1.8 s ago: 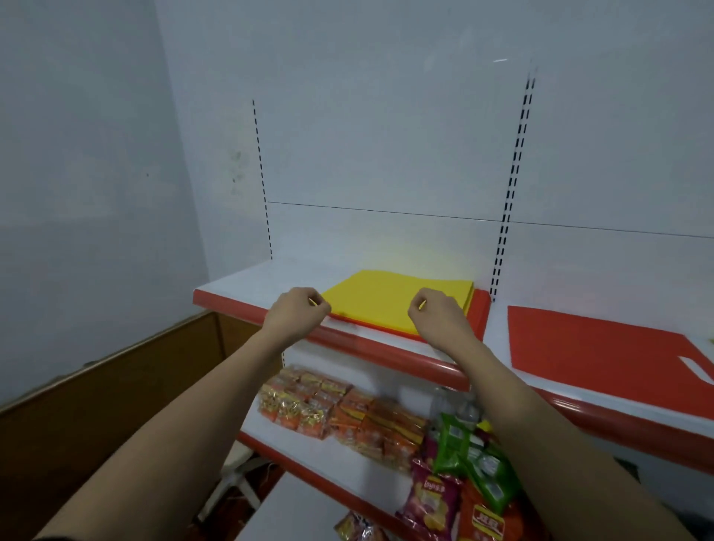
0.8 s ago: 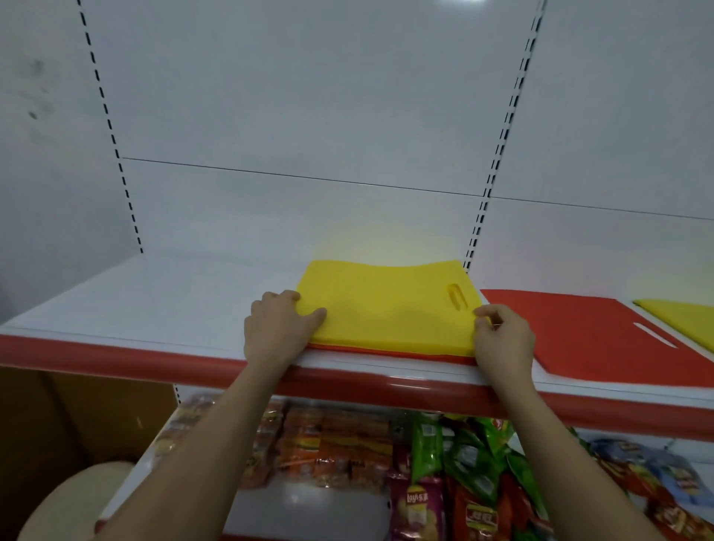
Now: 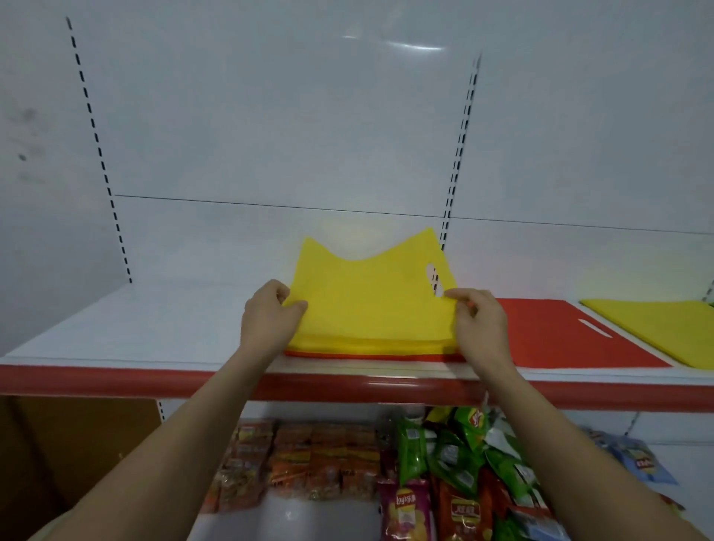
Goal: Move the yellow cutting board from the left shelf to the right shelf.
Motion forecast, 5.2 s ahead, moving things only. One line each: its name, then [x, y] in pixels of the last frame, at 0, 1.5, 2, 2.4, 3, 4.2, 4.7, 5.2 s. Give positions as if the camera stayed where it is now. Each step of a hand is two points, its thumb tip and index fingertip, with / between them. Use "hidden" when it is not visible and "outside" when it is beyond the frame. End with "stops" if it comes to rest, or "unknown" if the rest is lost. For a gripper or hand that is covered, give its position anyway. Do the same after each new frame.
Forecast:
thin yellow cutting board: [371, 296] outside [678, 330] [638, 334] [586, 316] stops
left hand: [302, 301]/[290, 300] outside/[665, 341] [682, 339]/[636, 307] [681, 353]/[635, 325] [670, 336]/[636, 321] [525, 491]/[502, 507] [353, 391]/[345, 413] [291, 319]/[290, 321]
right hand: [464, 306]/[444, 294] outside outside outside outside [544, 434]/[598, 437] [420, 377]/[453, 386] [434, 307]/[437, 303]

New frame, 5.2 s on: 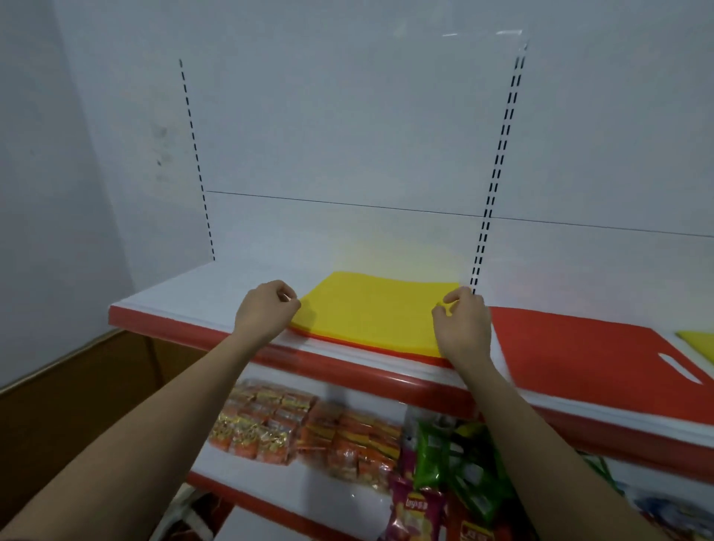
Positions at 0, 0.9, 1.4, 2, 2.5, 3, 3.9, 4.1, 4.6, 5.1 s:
thin yellow cutting board: [374, 311] [391, 309] [394, 289] [514, 312] outside outside outside outside [694, 354] [694, 354]
left hand: [296, 300]/[297, 301] [321, 309]/[307, 301] [309, 292]/[305, 286] [409, 319]/[424, 294] [653, 420]/[618, 368] outside outside outside outside outside
right hand: [440, 308]/[445, 304] [469, 335]/[456, 322] [469, 310]/[447, 298] [706, 380]/[684, 339] outside outside outside outside outside outside

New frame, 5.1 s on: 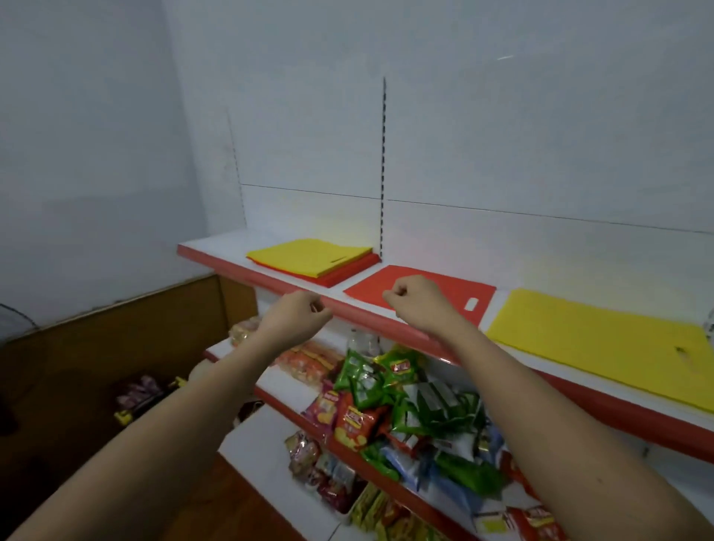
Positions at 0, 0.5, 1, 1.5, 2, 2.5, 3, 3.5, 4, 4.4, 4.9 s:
thin yellow cutting board: [310, 255] [310, 255] [310, 255] [310, 255] [318, 262] [324, 263] [330, 244] [395, 278] [512, 333] [586, 337] [589, 342]
left hand: [332, 308]/[323, 321] [180, 313]/[176, 320] [201, 287]/[200, 295] [238, 246]/[241, 248] [267, 253]/[273, 247] [275, 254]/[272, 252] [267, 232]/[273, 219] [312, 264]/[327, 250] [406, 307]/[419, 288] [478, 315]/[482, 292] [520, 326]/[508, 312]
right hand: [388, 295]/[398, 311] [230, 307]/[242, 313] [258, 289]/[266, 299] [309, 258]/[308, 261] [325, 263]/[334, 264] [334, 268]/[330, 260] [342, 244]/[341, 237] [407, 290]/[422, 270] [557, 368]/[581, 350] [672, 357]/[689, 344] [700, 378]/outside

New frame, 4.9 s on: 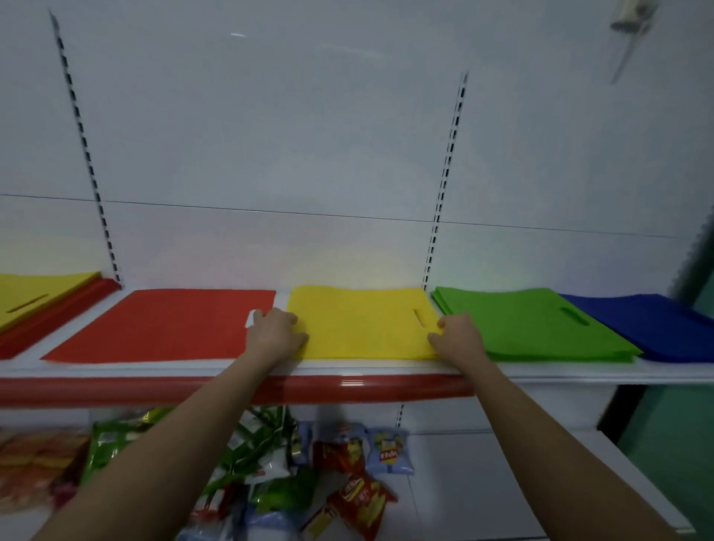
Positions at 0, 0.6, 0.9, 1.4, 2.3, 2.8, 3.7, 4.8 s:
thin yellow cutting board: [33, 294] [33, 294] [33, 294] [33, 294] [33, 294] [26, 314] [47, 299] [312, 331]
left hand: [306, 332]/[292, 319] [195, 360]/[177, 349] outside outside outside outside outside [71, 372]/[101, 321]
right hand: [431, 335]/[442, 329] [278, 339]/[283, 352] [60, 358]/[96, 368] outside outside [2, 320]/[12, 313] outside [281, 414]/[304, 355]

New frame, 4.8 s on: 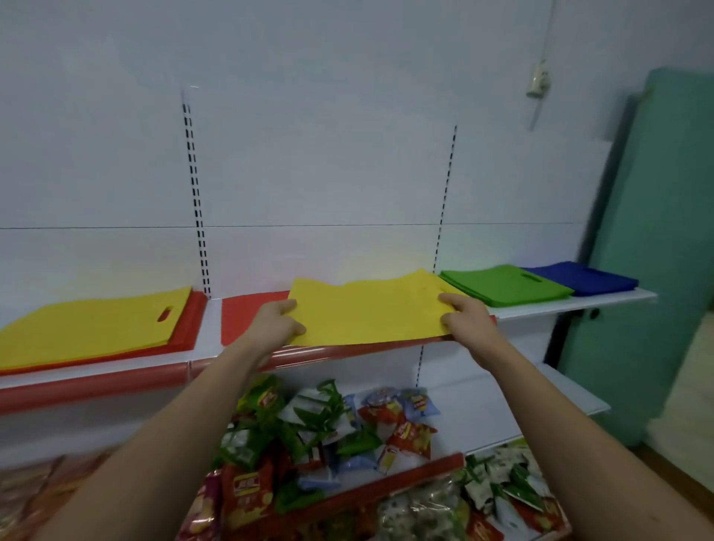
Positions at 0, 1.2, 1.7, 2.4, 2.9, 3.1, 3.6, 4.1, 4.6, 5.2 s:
thin yellow cutting board: [371, 311] [381, 311] [364, 298] stops
thin yellow cutting board: [89, 328] [89, 328] [89, 328] [89, 328] [89, 328] [89, 328] [89, 328] [89, 328] [114, 330] [116, 327]
left hand: [301, 331]/[292, 303] [378, 309]/[360, 298] [383, 296]/[368, 293] [313, 328]/[298, 344] [132, 487]/[115, 517] [51, 501]/[33, 531] [1, 412]/outside outside [3, 349]/outside [17, 342]/outside
right hand: [451, 322]/[443, 297] [464, 295]/[462, 290] [462, 274]/[460, 277] [348, 310]/[367, 315] [197, 415]/[234, 411] [148, 432]/[186, 429] [99, 362]/[129, 365] [168, 318]/[168, 317] [159, 324]/[168, 321] [176, 323]/[169, 318]

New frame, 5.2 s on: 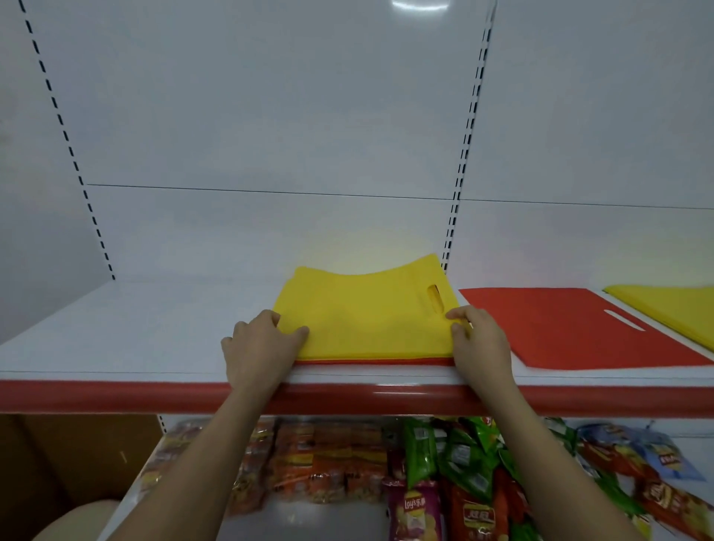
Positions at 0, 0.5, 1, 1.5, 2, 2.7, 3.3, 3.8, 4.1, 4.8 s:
thin yellow cutting board: [366, 312] [367, 302] [429, 282] [604, 305] [692, 356] [674, 322] [600, 320] [604, 309] stops
left hand: [303, 323]/[276, 317] [283, 313]/[273, 302] [352, 311]/[351, 245] [614, 373]/[585, 324] outside/[698, 360] outside outside/[679, 327] outside/[709, 336] [697, 377]/[661, 380] [475, 492]/[448, 489]
right hand: [459, 324]/[448, 316] [458, 312]/[444, 299] [620, 312]/[588, 287] outside outside outside outside outside outside [544, 450]/[589, 464]

